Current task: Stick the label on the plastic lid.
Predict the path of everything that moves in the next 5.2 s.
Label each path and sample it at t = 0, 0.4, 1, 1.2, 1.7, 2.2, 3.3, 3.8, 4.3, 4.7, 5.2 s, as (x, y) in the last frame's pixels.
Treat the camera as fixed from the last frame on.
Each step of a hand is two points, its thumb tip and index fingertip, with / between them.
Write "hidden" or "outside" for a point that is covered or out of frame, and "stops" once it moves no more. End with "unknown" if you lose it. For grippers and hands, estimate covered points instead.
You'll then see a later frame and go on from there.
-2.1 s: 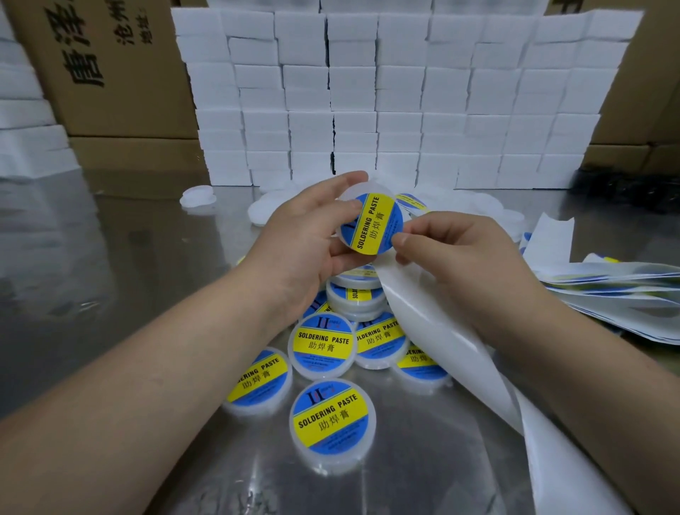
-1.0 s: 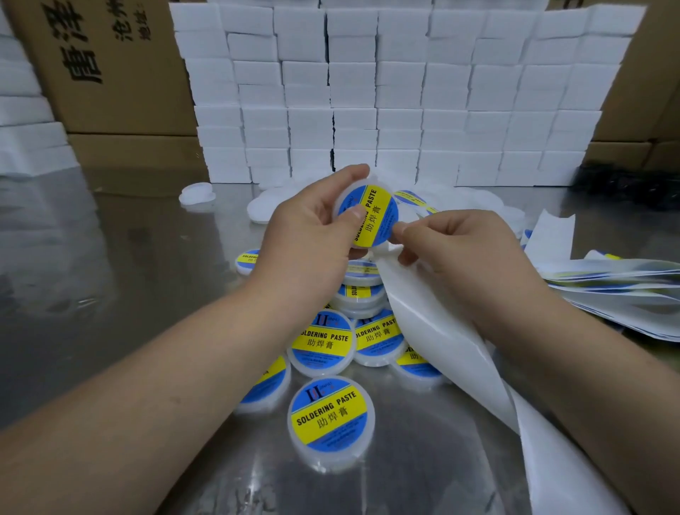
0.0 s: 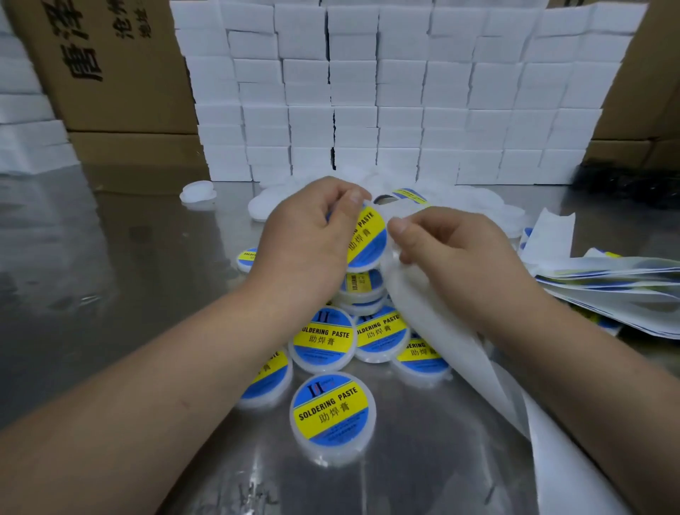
round plastic lid: (363, 236) (355, 241) (351, 255) stops
round plastic lid: hidden hidden hidden hidden hidden hidden hidden hidden hidden (312, 169) (376, 195)
blue and yellow round label: (364, 236) (357, 239) (351, 254) stops
blue and yellow round label: hidden hidden hidden hidden hidden hidden (477, 191) (439, 209) (433, 211) (426, 213) (422, 213)
long label backing strip: (425, 303) (416, 282) (410, 260) (404, 261) (395, 275) (409, 285) (462, 255) (433, 258) (430, 258) (425, 260) (428, 270)
left hand: (359, 186)/(378, 204) (343, 186)/(365, 211) (352, 195)/(346, 168) (366, 197)/(368, 163) (384, 214)/(401, 230) (415, 236)/(422, 220) (301, 194)/(320, 184) (301, 216)/(302, 196) (310, 193)/(302, 188) (316, 178)/(306, 183) (399, 185)/(406, 196)
right hand: (383, 217)/(396, 256) (405, 211)/(394, 232) (398, 250)/(404, 215) (392, 276)/(372, 251) (399, 271)/(367, 266) (406, 209)/(396, 231) (467, 210)/(465, 186) (448, 223)/(433, 198) (439, 222)/(427, 197) (432, 214)/(424, 195) (428, 228)/(427, 230)

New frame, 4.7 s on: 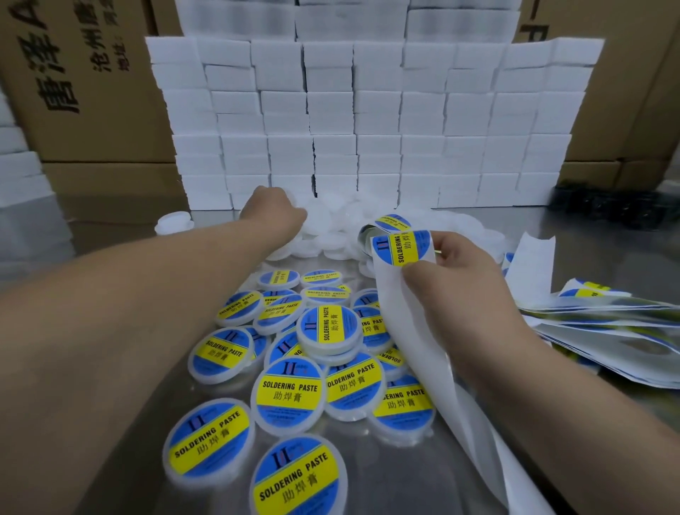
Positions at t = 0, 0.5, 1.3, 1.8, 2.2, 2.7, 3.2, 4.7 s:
round plastic lid: (289, 200) (347, 234) (332, 249) (323, 257) (284, 243) hidden hidden hidden
blue and yellow round label: (402, 247) (398, 247) (369, 269) (324, 293) (290, 311) (249, 333) stops
long label backing strip: (402, 299) (405, 309) (400, 334) (381, 303) (387, 292) (387, 292) (383, 297) (381, 304)
left hand: (294, 209)/(284, 214) (370, 224)/(378, 235) (386, 285)/(367, 262) (339, 238)/(339, 233) (300, 220)/(306, 231) (276, 252)/(289, 242) (245, 281)/(222, 288) (263, 338)/(273, 312)
right hand: (406, 252)/(397, 232) (403, 266)/(403, 266) (383, 278)/(369, 291) (390, 287)/(358, 285) (405, 273)/(400, 210) (410, 270)/(398, 216) (408, 274)/(392, 222) (403, 276)/(384, 226)

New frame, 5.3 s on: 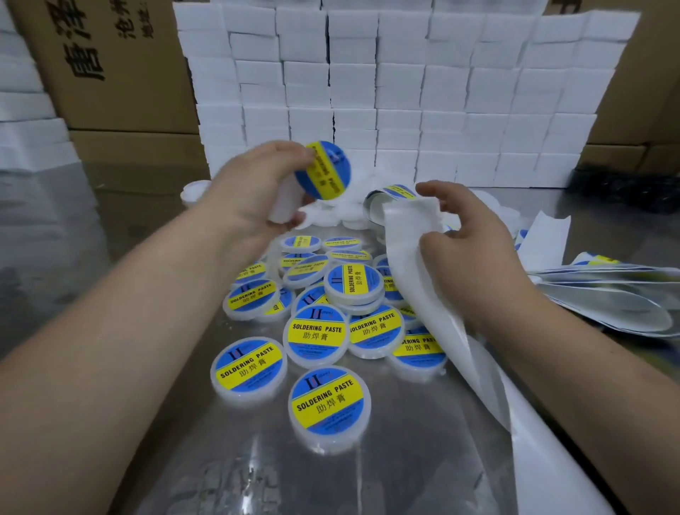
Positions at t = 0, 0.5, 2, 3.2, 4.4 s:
round plastic lid: (285, 200) (335, 228) (356, 212) (365, 221) (371, 207)
blue and yellow round label: (323, 170) (380, 188) (364, 223) (368, 223) (372, 207)
long label backing strip: (412, 250) (419, 259) (407, 292) (409, 298) (413, 284)
left hand: (316, 155)/(313, 158) (357, 180)/(363, 181) (340, 164)/(368, 164) (386, 205)/(394, 183) (387, 177)/(382, 183)
right hand: (434, 234)/(411, 183) (439, 234)/(400, 212) (374, 229)/(380, 265) (377, 224)/(390, 264) (380, 216)/(381, 219)

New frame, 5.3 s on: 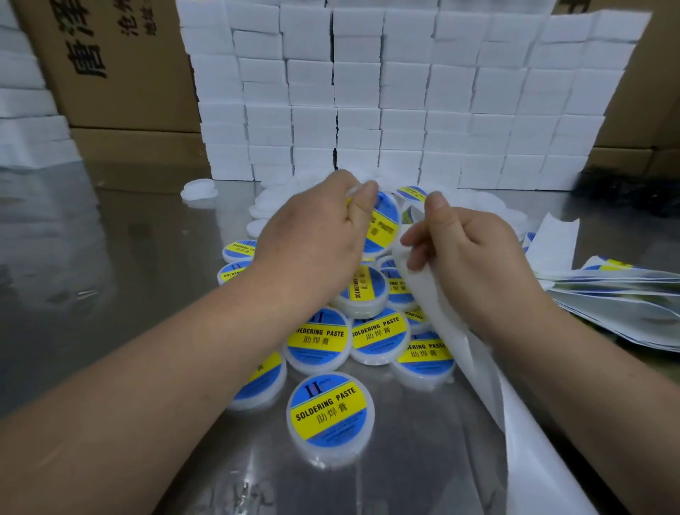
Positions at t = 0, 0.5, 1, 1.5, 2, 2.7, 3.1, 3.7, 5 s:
round plastic lid: (376, 223) (342, 247) hidden hidden hidden hidden hidden hidden hidden
blue and yellow round label: (378, 223) (343, 246) hidden hidden hidden hidden hidden hidden hidden
blue and yellow round label: hidden hidden hidden hidden hidden (391, 206) (400, 205) (434, 240) (434, 226)
long label backing strip: (423, 287) (410, 257) (409, 261) (427, 267) (452, 242) (403, 265) (398, 264) (448, 288) (435, 278)
left hand: (375, 171)/(362, 207) (330, 213)/(318, 202) (371, 219)/(389, 197) (384, 230)/(418, 211) (354, 184)/(368, 197) (402, 191)/(406, 176) (406, 188)/(417, 172) (410, 178)/(401, 133) (325, 155)/(322, 161)
right hand: (425, 190)/(403, 251) (419, 238)/(414, 166) (418, 197)/(443, 170) (418, 205)/(387, 210) (459, 215)/(445, 196) (443, 220)/(429, 243) (461, 196)/(458, 229) (415, 227)/(407, 220) (423, 245)/(420, 227)

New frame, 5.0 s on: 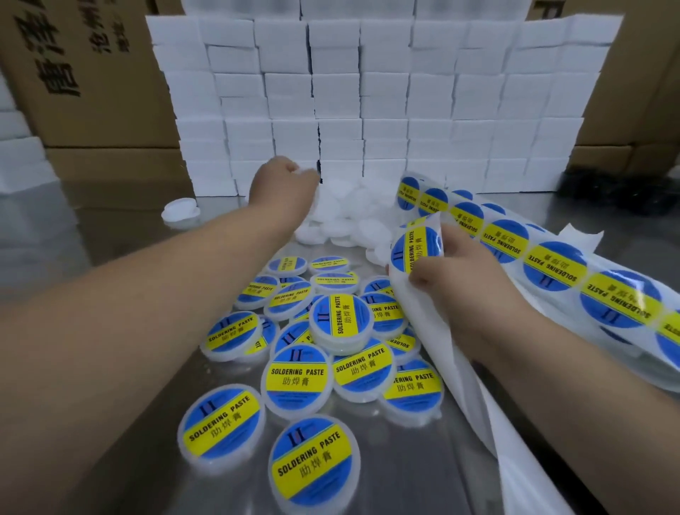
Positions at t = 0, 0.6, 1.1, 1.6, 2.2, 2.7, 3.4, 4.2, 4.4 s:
round plastic lid: (305, 173) hidden hidden (313, 245) (283, 225) (300, 233) (319, 244) (334, 255) (339, 256)
blue and yellow round label: (416, 248) (395, 228) (381, 248) (363, 244) (332, 207) (370, 238) (391, 239) (343, 261) (344, 260)
long label backing strip: (420, 303) (400, 289) (395, 286) (378, 275) (410, 261) (421, 307) (421, 308) (397, 337) (398, 342)
left hand: (305, 176)/(301, 183) (372, 239)/(384, 216) (380, 261)/(371, 249) (346, 232)/(345, 247) (298, 199)/(307, 223) (345, 218)/(327, 212) (340, 246)/(343, 216) (328, 218)/(362, 211) (347, 221)/(365, 210)
right hand: (406, 270)/(403, 250) (382, 246)/(383, 256) (385, 272)/(381, 282) (387, 287)/(362, 286) (420, 258)/(386, 201) (412, 216)/(387, 265) (404, 236)/(403, 270) (356, 271)/(356, 297) (357, 269)/(345, 284)

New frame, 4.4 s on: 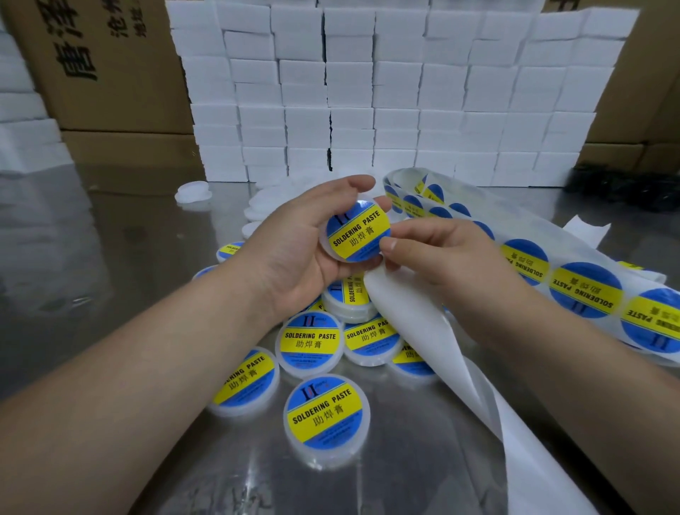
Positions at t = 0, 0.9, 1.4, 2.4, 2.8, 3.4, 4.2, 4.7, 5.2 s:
round plastic lid: (353, 228) (355, 229) (325, 184) (341, 272) (346, 269) (346, 269) (346, 269) hidden hidden
round plastic lid: hidden hidden hidden hidden hidden (370, 218) (357, 205) (411, 255) (356, 216)
blue and yellow round label: (358, 230) (359, 233) (327, 184) (341, 270) (346, 266) (346, 266) (346, 266) hidden hidden
long label backing strip: (409, 306) (409, 309) (425, 286) (440, 240) (429, 233) (411, 243) (410, 249) (450, 290) (423, 258)
left hand: (362, 192)/(380, 182) (380, 215)/(389, 186) (324, 135)/(314, 126) (332, 220)/(328, 203) (337, 208)/(354, 190) (375, 190)/(367, 194) (363, 201)/(352, 212) (428, 258)/(432, 252) (380, 205)/(393, 200)
right hand: (370, 239)/(361, 247) (370, 244)/(353, 247) (398, 201)/(405, 259) (434, 228)/(425, 172) (432, 236)/(447, 202) (416, 259)/(400, 239) (412, 273)/(372, 235) (403, 221)/(393, 233) (405, 253)/(392, 246)

